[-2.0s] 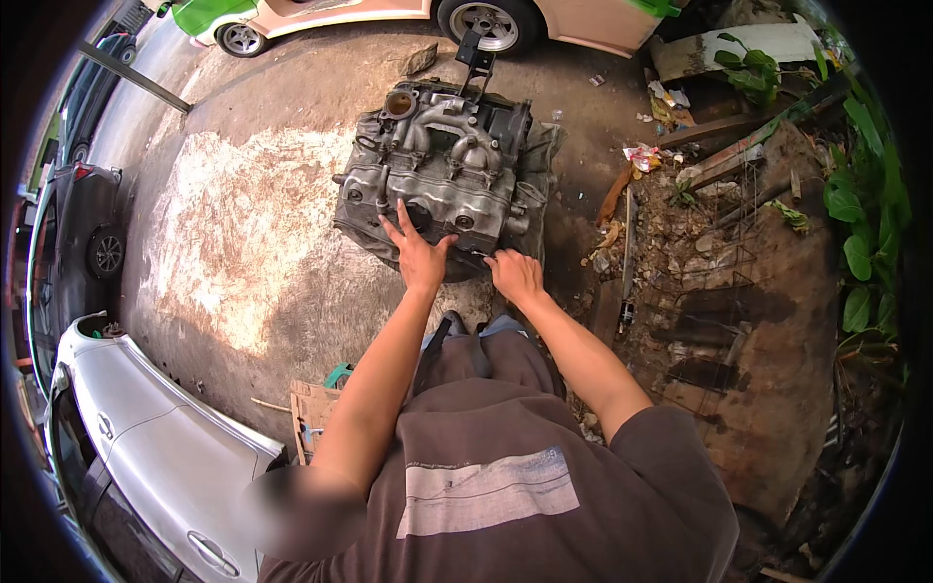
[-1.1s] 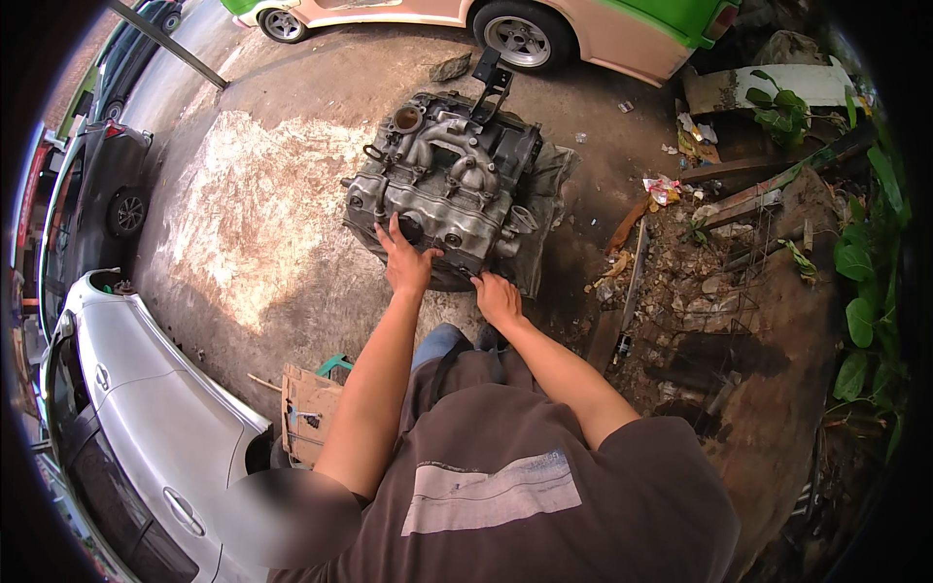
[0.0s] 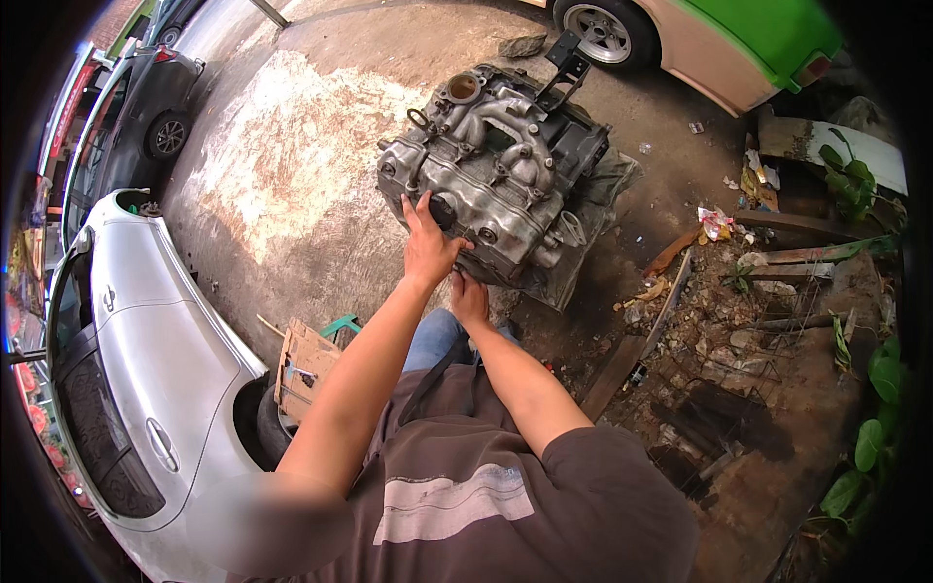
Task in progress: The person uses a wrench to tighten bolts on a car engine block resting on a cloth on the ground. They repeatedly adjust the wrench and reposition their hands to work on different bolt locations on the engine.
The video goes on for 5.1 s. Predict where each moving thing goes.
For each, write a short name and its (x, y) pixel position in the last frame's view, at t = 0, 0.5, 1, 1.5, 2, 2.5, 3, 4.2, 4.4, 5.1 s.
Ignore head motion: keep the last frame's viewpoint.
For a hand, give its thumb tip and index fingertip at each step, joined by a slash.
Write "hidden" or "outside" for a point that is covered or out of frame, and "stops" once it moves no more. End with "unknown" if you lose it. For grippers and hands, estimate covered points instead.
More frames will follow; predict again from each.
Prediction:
small metal wrench: (458, 268) (499, 272) (487, 266) (490, 264) (495, 269) (501, 266) stops
left hand: (468, 244)/(425, 191) (478, 248)/(427, 192) (474, 251)/(457, 198) (475, 250)/(460, 198) (470, 259)/(465, 197) (482, 265)/(465, 191) (481, 259)/(464, 196) unknown
right hand: (457, 271)/(457, 273) (497, 275)/(503, 288) (488, 271)/(502, 288) (490, 271)/(508, 288) (501, 276)/(512, 284) (507, 270)/(519, 279) (504, 273)/(514, 288) (502, 269)/(520, 287) (500, 271)/(523, 290) (500, 271)/(526, 292)

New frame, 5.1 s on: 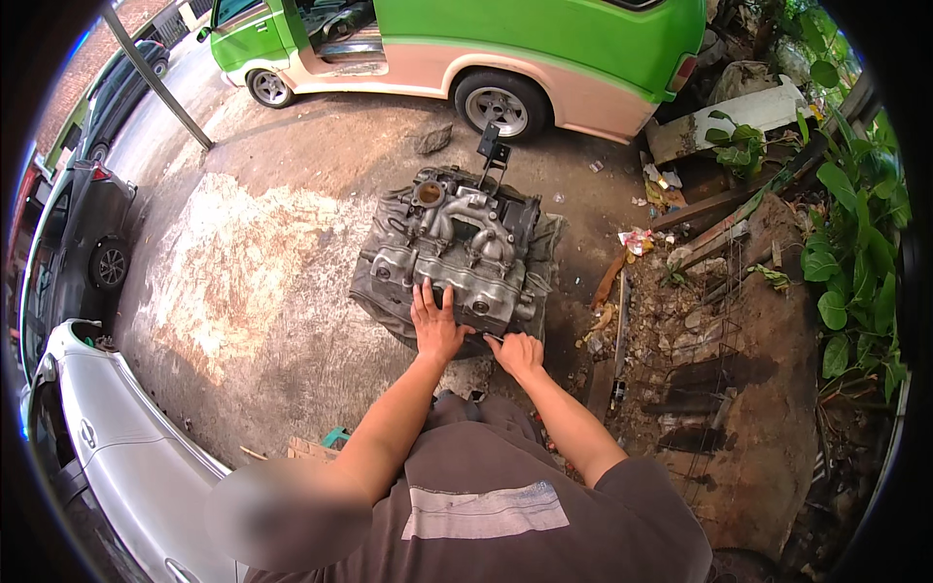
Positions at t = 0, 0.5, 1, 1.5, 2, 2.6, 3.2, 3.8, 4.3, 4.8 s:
small metal wrench: (488, 335) (482, 337) (481, 338) (477, 336) (477, 340) (473, 339) (472, 341) (484, 332) (467, 327) (436, 319)
left hand: (470, 330)/(448, 285) (466, 331)/(444, 289) (466, 332)/(444, 289) (465, 330)/(443, 287) (464, 331)/(441, 287) (465, 332)/(439, 287) (466, 330)/(442, 288) (469, 330)/(447, 285) (448, 335)/(435, 302) (401, 343)/(397, 309)
right hand: (486, 339)/(510, 350) (484, 340)/(504, 353) (485, 342)/(502, 357) (481, 338)/(492, 355) (478, 340)/(495, 357) (475, 339)/(485, 352) (473, 339)/(475, 357) (484, 332)/(493, 351) (470, 329)/(478, 336) (428, 322)/(429, 331)

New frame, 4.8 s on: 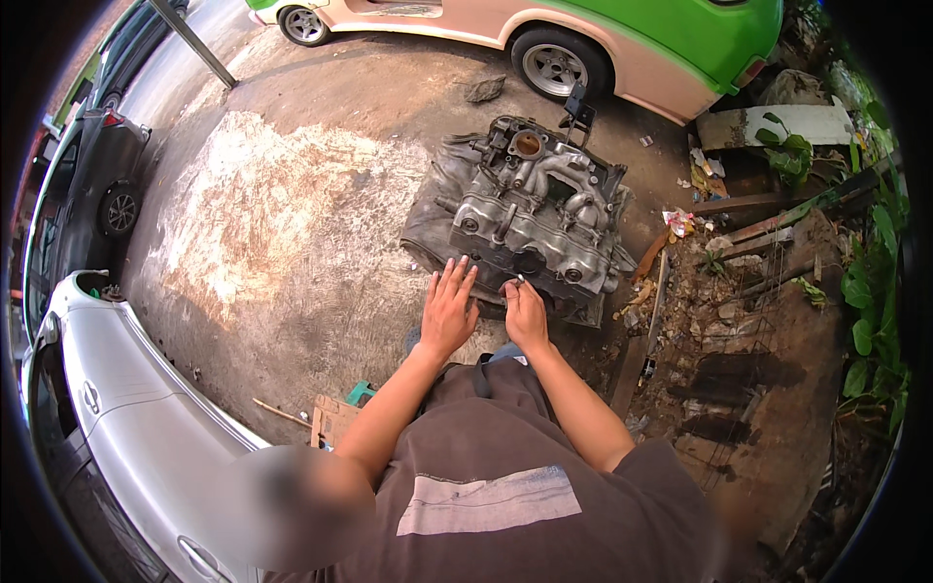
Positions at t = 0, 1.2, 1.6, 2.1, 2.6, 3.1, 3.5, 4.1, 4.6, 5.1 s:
small metal wrench: (515, 281) (473, 265) (481, 270) stops
left hand: (473, 304)/(473, 267) (455, 258)/(470, 207) (473, 263)/(488, 205) (471, 262)/(486, 206) (472, 258)/(488, 204) (470, 258)/(487, 204) (456, 236)/(483, 207) (459, 232)/(487, 206) (462, 234)/(484, 203) (469, 253)/(483, 207)
right hand: (508, 284)/(504, 293) (477, 270)/(484, 270) (483, 273)/(490, 281) (477, 267)/(469, 274) (479, 270)/(467, 280) (482, 270)/(495, 281) (476, 271)/(486, 285) (476, 263)/(457, 285) (474, 264)/(491, 281) (474, 268)/(486, 282)

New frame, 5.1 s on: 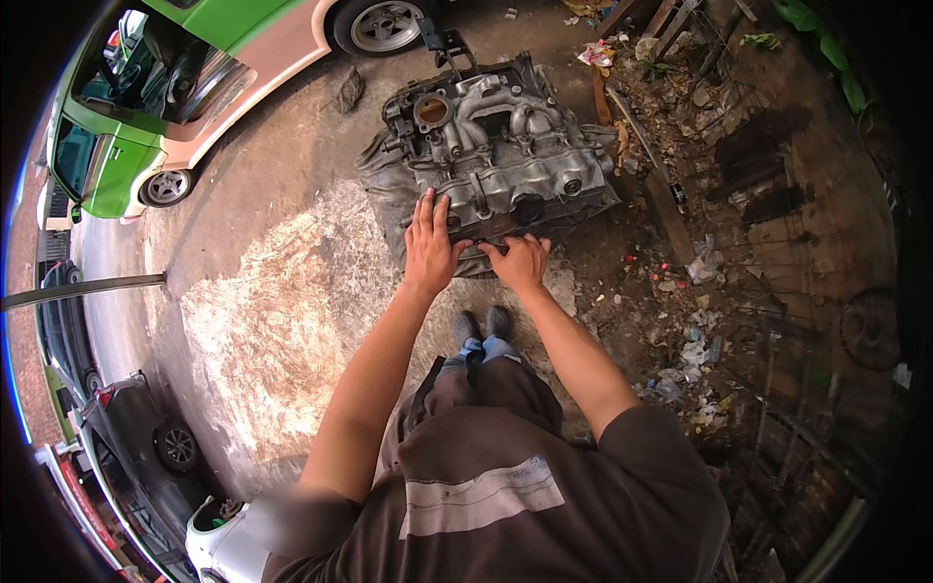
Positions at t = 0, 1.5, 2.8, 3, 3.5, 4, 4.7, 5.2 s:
small metal wrench: (487, 243) (481, 243) (484, 257) (485, 251) (483, 245) (486, 239) (496, 200) (499, 200)
left hand: (467, 241)/(443, 195) (465, 241)/(443, 195) (467, 252)/(444, 206) (468, 246)/(444, 203) (468, 241)/(440, 197) (464, 233)/(442, 192) (479, 213)/(460, 189) (484, 201)/(478, 192)
right hand: (480, 246)/(500, 247) (481, 244)/(487, 253) (481, 254)/(506, 253) (482, 250)/(506, 251) (473, 248)/(492, 251) (480, 242)/(499, 253) (495, 206)/(500, 195) (494, 202)/(494, 199)

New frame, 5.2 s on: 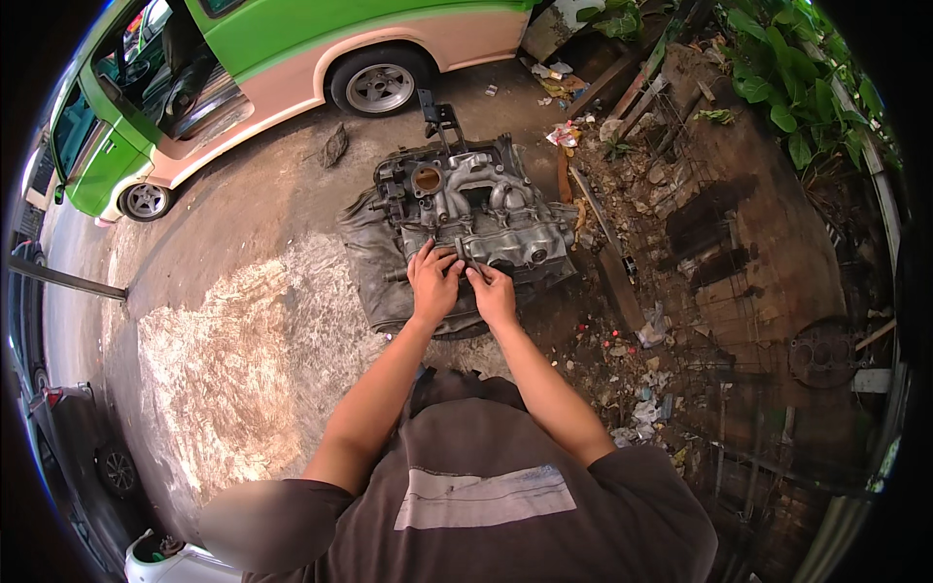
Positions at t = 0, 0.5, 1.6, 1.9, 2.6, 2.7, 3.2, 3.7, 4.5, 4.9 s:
small metal wrench: (472, 265) (470, 269) (532, 240) (537, 226) (522, 236) (529, 225) (527, 223) (522, 230) (437, 281) (432, 280)
left hand: (459, 264)/(454, 256) (459, 264)/(452, 260) (527, 260)/(518, 234) (527, 263)/(520, 236) (529, 261)/(521, 241) (528, 262)/(521, 247) (528, 263)/(520, 247) (530, 258)/(521, 247) (439, 289)/(434, 281) (431, 290)/(423, 285)
right hand: (469, 267)/(468, 264) (473, 270)/(468, 272) (540, 243)/(537, 236) (546, 231)/(545, 225) (508, 207)/(514, 172) (517, 204)/(528, 174) (518, 212)/(536, 175) (528, 235)/(549, 230) (444, 282)/(457, 272) (443, 277)/(453, 270)

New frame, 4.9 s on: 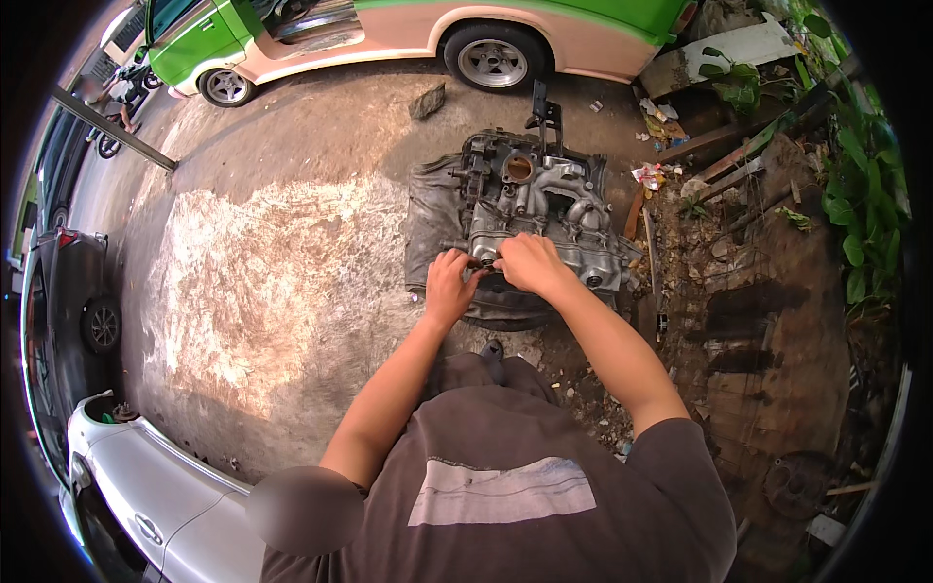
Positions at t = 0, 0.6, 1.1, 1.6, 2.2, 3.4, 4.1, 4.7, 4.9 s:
small metal wrench: (485, 264) (480, 246) (480, 246) (476, 241) (486, 247) (499, 287) (507, 295) (510, 297) (501, 296)
left hand: (481, 272)/(475, 265) (487, 272)/(481, 261) (486, 272)/(482, 263) (485, 272)/(480, 263) (484, 273)/(480, 262) (487, 289)/(473, 268) (492, 289)/(459, 267) (488, 290)/(456, 241) (486, 290)/(479, 236)
right hand: (497, 265)/(509, 262) (479, 226)/(492, 204) (478, 225)/(507, 189) (476, 221)/(514, 185) (485, 219)/(529, 184) (511, 296)/(511, 291) (507, 298)/(518, 299) (543, 307)/(549, 302) (551, 303)/(553, 307)

